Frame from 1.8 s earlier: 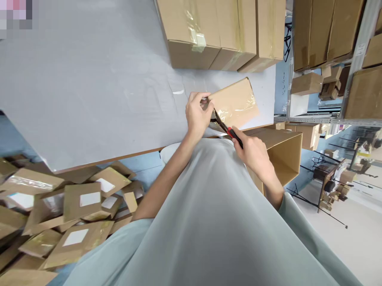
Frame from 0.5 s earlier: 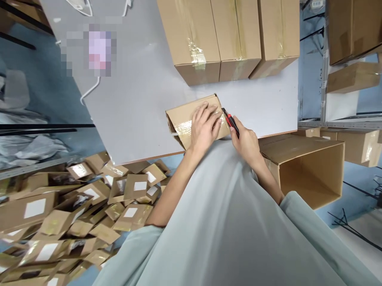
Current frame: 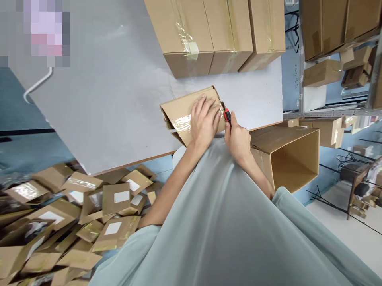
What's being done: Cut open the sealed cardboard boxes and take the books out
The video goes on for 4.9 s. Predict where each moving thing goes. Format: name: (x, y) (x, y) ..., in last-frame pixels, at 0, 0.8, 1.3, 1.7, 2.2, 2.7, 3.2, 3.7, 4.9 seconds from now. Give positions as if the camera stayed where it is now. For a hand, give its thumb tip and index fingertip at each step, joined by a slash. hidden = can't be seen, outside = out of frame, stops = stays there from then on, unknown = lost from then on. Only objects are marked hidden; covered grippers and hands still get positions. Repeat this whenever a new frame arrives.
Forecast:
small taped cardboard box: (192, 117) (197, 121) (197, 118) (197, 117) (176, 126) (209, 112) (214, 111) (213, 114) (215, 118)
red and black utility knife: (227, 116) (231, 122) (233, 128) (242, 108) (243, 112) stops
left hand: (222, 112)/(223, 107) (223, 116)/(225, 113) (222, 114)/(220, 109) (191, 120)/(170, 107) (137, 131)/(121, 130) (182, 114)/(181, 115) (203, 130)/(198, 127) (212, 146)/(207, 142) (215, 120)/(215, 114)
right hand: (227, 123)/(231, 112) (230, 127)/(232, 117) (241, 136)/(237, 124) (244, 113)/(245, 109) (212, 111)/(208, 115) (235, 109)/(232, 101) (235, 95)/(230, 88) (222, 88)/(219, 75) (231, 126)/(228, 99)

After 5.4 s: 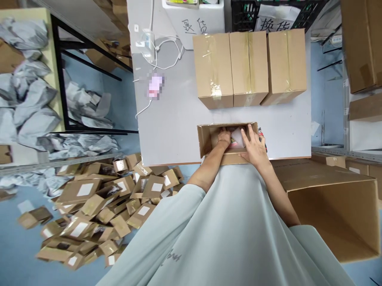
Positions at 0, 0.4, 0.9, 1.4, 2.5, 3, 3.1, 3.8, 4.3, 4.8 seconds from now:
small taped cardboard box: (229, 142) (230, 142) (228, 139) (217, 163) stops
pink and blue picture book: (235, 141) (234, 142) (216, 156) (172, 203) outside hidden hidden hidden hidden outside
left hand: (238, 133)/(234, 131) (234, 136)/(232, 137) (223, 141)/(228, 141) (173, 156)/(170, 132) (160, 206)/(171, 183) (123, 242)/(149, 207) (122, 239)/(148, 206) (124, 239)/(145, 202) (145, 224)/(157, 203) (140, 219)/(149, 192)
right hand: (240, 151)/(241, 128) (242, 150)/(242, 130) (239, 146)/(239, 132) (230, 147)/(227, 139) (202, 201)/(204, 186) (178, 227)/(190, 208) (176, 228)/(189, 209) (165, 215)/(180, 191) (153, 217)/(161, 203) (144, 229)/(165, 198)

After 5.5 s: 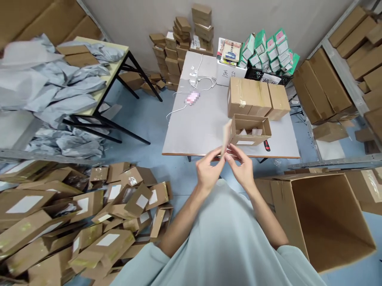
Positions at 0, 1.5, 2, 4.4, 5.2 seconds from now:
small taped cardboard box: (251, 130) (251, 130) (251, 130) (176, 200) hidden
pink and blue picture book: (227, 137) (257, 130) (234, 116) hidden (229, 47)
left hand: (227, 154)/(226, 149) (268, 120)/(269, 119) (240, 97)/(236, 101) unknown
right hand: (227, 154)/(227, 147) (255, 115)/(246, 117) (249, 104)/(244, 101) (187, 173)/(187, 175) (209, 155)/(209, 156)

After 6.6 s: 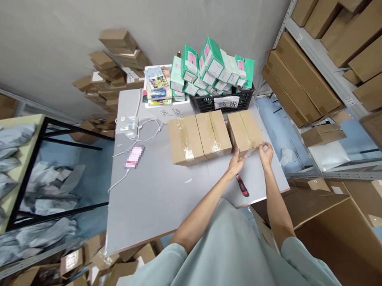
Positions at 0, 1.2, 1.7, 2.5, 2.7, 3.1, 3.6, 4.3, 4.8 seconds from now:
taped cardboard box with white label: (245, 132) (188, 200) (197, 189) (177, 200) (177, 195) (178, 194) (170, 211) (172, 204) (195, 198)
left hand: (247, 155)/(239, 148) (175, 188)/(175, 175) (182, 217)/(182, 201) (155, 211)/(154, 203) (157, 217)/(159, 211) (166, 219)/(165, 209) (144, 224)/(146, 214) (141, 219)/(147, 209) (193, 235)/(200, 214)
right hand: (260, 144)/(264, 142) (197, 218)/(208, 203) (223, 196)/(226, 194) (205, 199)/(210, 187) (206, 204)/(210, 194) (200, 210)/(205, 199) (199, 210)/(207, 193) (204, 201)/(208, 188) (227, 187)/(232, 178)

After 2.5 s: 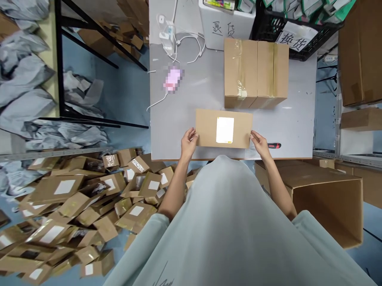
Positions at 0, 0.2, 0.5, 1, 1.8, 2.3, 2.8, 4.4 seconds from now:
taped cardboard box with white label: (224, 129) (223, 125) (223, 125) (222, 134) (222, 129) (242, 132) (243, 130) (204, 126)
left hand: (198, 134)/(194, 128) (199, 140)/(198, 136) (205, 145)/(202, 137) (195, 138)/(193, 133) (195, 132)/(195, 129) (254, 154)/(261, 141) (259, 152)/(260, 137) (170, 127)/(176, 131)
right hand: (249, 136)/(249, 131) (247, 141)/(246, 137) (242, 144)/(241, 140) (249, 141)/(249, 132) (246, 138)/(248, 130) (266, 134)/(266, 131) unknown

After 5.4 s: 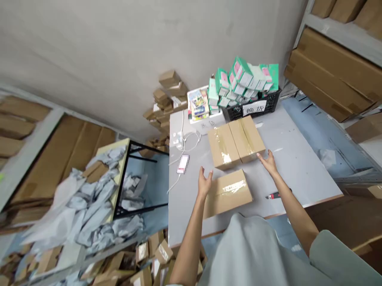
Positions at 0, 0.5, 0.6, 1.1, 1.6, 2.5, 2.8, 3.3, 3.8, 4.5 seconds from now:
red and black utility knife: (275, 195) (275, 195) (275, 195) (275, 195) (268, 193) (186, 212) (190, 208) (187, 209) (222, 193) (259, 180)
sealed cardboard box with shiny tape: (223, 148) (240, 144) (248, 141) (252, 132) stops
sealed cardboard box with yellow tape: (247, 139) (266, 135) (275, 133) (276, 122) stops
left hand: (212, 170)/(203, 166) (239, 158)/(233, 153) (246, 155)/(240, 150) (231, 168)/(223, 160) (208, 202)/(200, 189) (214, 205)/(209, 186) (213, 206)/(208, 186) (213, 205)/(208, 185) (211, 205)/(206, 186) (212, 204)/(203, 188)

